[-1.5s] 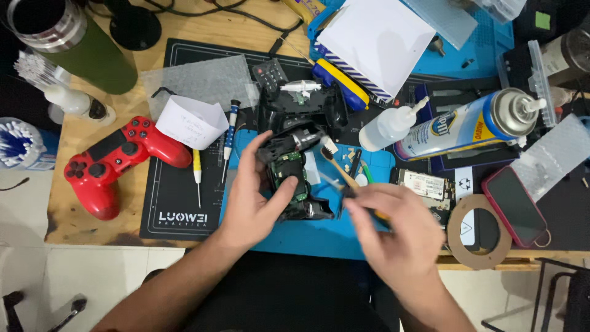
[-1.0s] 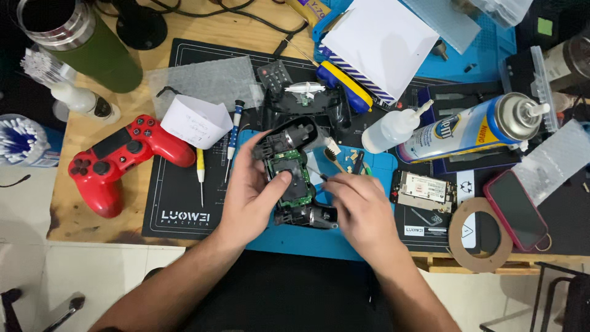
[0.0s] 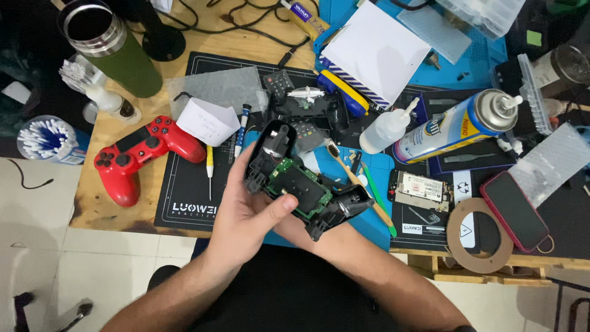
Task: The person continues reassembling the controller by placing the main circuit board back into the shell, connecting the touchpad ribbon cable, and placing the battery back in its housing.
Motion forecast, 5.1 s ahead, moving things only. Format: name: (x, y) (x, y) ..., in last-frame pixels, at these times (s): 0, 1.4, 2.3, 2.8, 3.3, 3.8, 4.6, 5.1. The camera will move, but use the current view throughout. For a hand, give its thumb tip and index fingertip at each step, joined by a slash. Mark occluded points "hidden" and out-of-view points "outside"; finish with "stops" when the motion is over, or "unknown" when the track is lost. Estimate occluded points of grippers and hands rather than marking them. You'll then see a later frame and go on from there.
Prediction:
open black controller body with green circuit board: (300, 187) (278, 262) (283, 221) (304, 190) (288, 187) (286, 187) stops
gray rectangular battery: hidden (243, 181) (318, 160) (350, 183) hidden hidden hidden hidden
left hand: (290, 199)/(264, 145) (260, 281)/(260, 222) (271, 241)/(269, 193) (298, 207)/(292, 168) (298, 207)/(292, 170) stops
right hand: (259, 193)/(260, 178) (273, 206)/(251, 178) (317, 177)/(322, 149) (353, 193)/(331, 178) (300, 195)/(293, 186) (294, 186)/(294, 187) (293, 184)/(292, 187) (288, 187)/(291, 189)

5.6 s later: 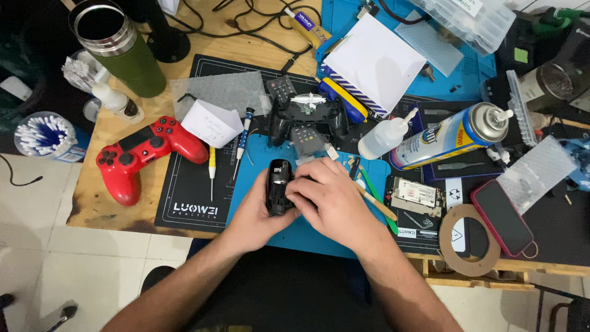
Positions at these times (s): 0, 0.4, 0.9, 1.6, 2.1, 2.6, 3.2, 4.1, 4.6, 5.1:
open black controller body with green circuit board: (283, 190) (284, 190) (284, 190) (293, 190) (291, 189) (288, 189) (293, 190) stops
gray rectangular battery: hidden hidden hidden (314, 190) (314, 178) (309, 183) (311, 189) (306, 194) (299, 199) (297, 198)
right hand: (287, 193)/(289, 192) (293, 195)/(291, 190) (290, 189)/(295, 192) (312, 200)/(302, 173) (306, 188)/(297, 186) (302, 199)/(294, 189) (307, 202)/(299, 166) (304, 208)/(298, 182) (310, 202)/(312, 180) (310, 202)/(313, 179)

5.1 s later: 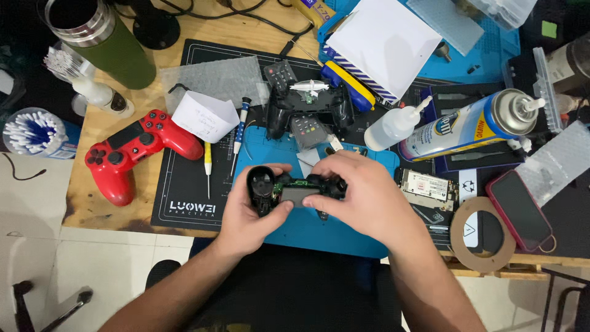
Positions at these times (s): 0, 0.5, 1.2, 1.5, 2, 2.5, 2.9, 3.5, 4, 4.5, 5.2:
left hand: (291, 201)/(280, 173) (282, 192)/(265, 171) (287, 192)/(268, 173) (290, 199)/(274, 174) (296, 214)/(277, 164) (290, 218)/(245, 147) (286, 209)/(254, 144) (285, 207)/(260, 151) (281, 203)/(261, 151) (258, 185)/(261, 157) (259, 181)/(261, 159)
right hand: (312, 199)/(315, 175) (305, 189)/(331, 147) (310, 188)/(333, 145) (311, 190)/(333, 144) (316, 194)/(337, 136) (327, 187)/(336, 168) (327, 187)/(341, 163) (331, 182)/(339, 167) (332, 183)/(339, 171) (337, 195)/(339, 171) (333, 142)/(339, 122)

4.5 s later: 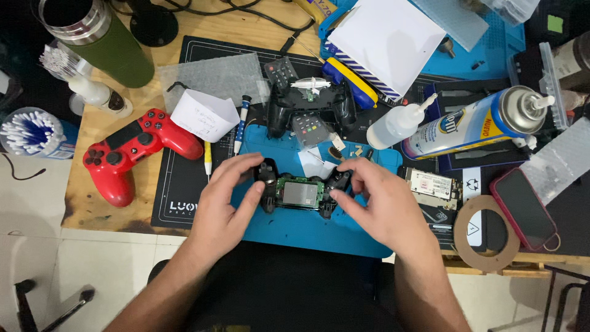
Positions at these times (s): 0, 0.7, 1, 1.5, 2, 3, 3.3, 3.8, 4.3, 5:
open black controller body with green circuit board: (299, 192) (299, 194) (299, 194) (299, 194) (299, 194) (299, 194) (300, 197) (291, 183) (300, 178) (310, 192)
gray rectangular battery: (300, 194) (299, 195) (299, 195) (299, 195) (299, 195) (299, 195) (300, 196) (293, 180) (299, 173) (311, 190)
black controller back shell: (312, 98) (312, 98) (308, 97) (298, 95) (303, 175) (317, 169) (322, 166) (336, 161) stops
left hand: (259, 184)/(261, 155) (259, 180)/(261, 157) (258, 179)/(261, 157) (252, 174)/(247, 147) (261, 182)/(256, 166) (248, 169)/(247, 159) (275, 193)/(266, 154) (273, 226)/(256, 219) (327, 263)/(341, 214) (278, 221)/(277, 195)
right hand: (339, 194)/(340, 169) (334, 140)/(341, 119) (330, 122)/(326, 100) (325, 109)/(323, 105) (320, 172)/(310, 159) (335, 203)/(333, 165) (339, 200)/(340, 161) (352, 195)/(352, 152) (344, 193)/(344, 151) (345, 198)/(347, 155)

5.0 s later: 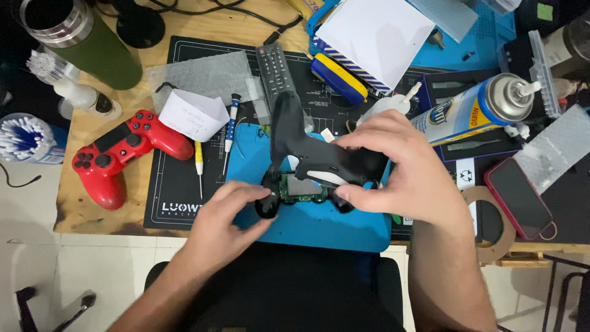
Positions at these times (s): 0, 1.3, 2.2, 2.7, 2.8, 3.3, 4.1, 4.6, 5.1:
black controller back shell: (323, 157) (298, 168) (306, 176) (302, 170) (298, 171) (299, 171) (303, 168) (304, 170) (309, 168)
left hand: (271, 218)/(269, 192) (247, 157)/(256, 139) (282, 184)/(286, 166) (282, 178)/(290, 154) (282, 182)/(290, 149) (284, 182)/(289, 177) (287, 178)/(283, 186) (285, 185)/(285, 181) (275, 172)/(284, 170)
right hand: (336, 191)/(336, 149) (358, 187)/(317, 129) (332, 191)/(334, 182) (327, 187)/(328, 181) (323, 190)/(325, 182) (323, 187)/(320, 187) (325, 181)/(323, 180) (326, 183)/(326, 181) (331, 182)/(332, 179)

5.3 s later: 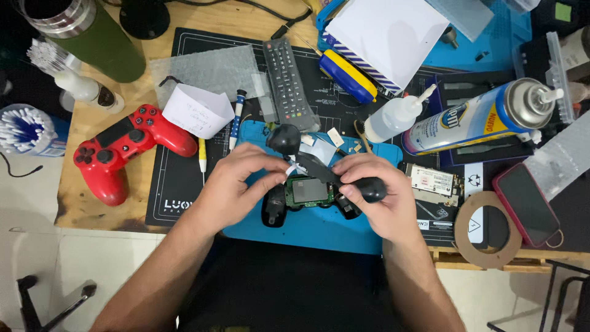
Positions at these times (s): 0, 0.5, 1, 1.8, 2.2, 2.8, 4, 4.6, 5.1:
left hand: (280, 173)/(290, 166) (288, 185)/(291, 184) (288, 184)/(294, 183) (288, 184)/(287, 185) (288, 183)/(287, 187) (289, 184)/(288, 187) (289, 184)/(286, 189) (290, 185)/(289, 187) (289, 189)/(286, 190)

